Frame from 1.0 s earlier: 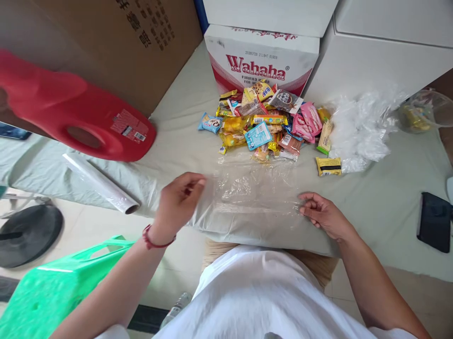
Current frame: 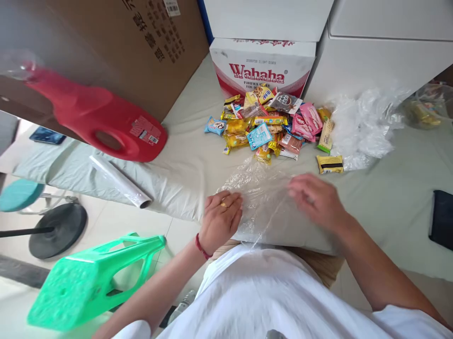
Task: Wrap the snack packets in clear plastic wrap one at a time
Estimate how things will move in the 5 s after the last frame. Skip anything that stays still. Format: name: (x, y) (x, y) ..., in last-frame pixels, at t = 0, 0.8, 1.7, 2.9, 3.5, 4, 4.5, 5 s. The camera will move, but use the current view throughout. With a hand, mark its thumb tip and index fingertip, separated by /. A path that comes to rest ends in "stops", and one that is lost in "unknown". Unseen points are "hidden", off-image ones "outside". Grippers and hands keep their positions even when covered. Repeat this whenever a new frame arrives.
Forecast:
clear plastic wrap sheet: (260, 200) (250, 200) (238, 200) stops
yellow snack packet: (236, 126) (236, 126) (254, 119) (251, 191) (248, 192) (250, 192) (252, 186) (243, 190)
left hand: (240, 207)/(245, 200) (231, 183)/(234, 170) (231, 179)/(234, 166) (233, 179)/(234, 165) unknown
right hand: (290, 192)/(284, 189) (286, 200)/(278, 191) (259, 106)/(262, 106) (264, 200)/(251, 183) (264, 194)/(256, 187) (260, 174)/(264, 171) (259, 194)/(252, 178) (254, 186)/(252, 174)

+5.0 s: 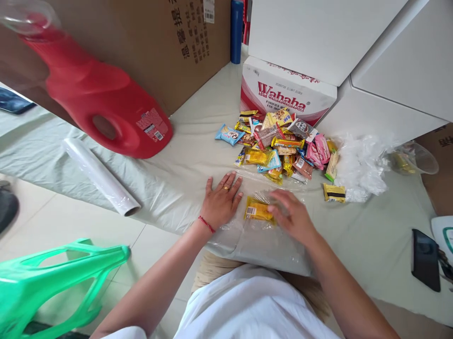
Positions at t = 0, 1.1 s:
light blue snack packet: (270, 162) (272, 202)
left hand: (241, 193)/(243, 178) (228, 202)/(226, 183)
right hand: (270, 206)/(267, 193) (283, 206)/(288, 211)

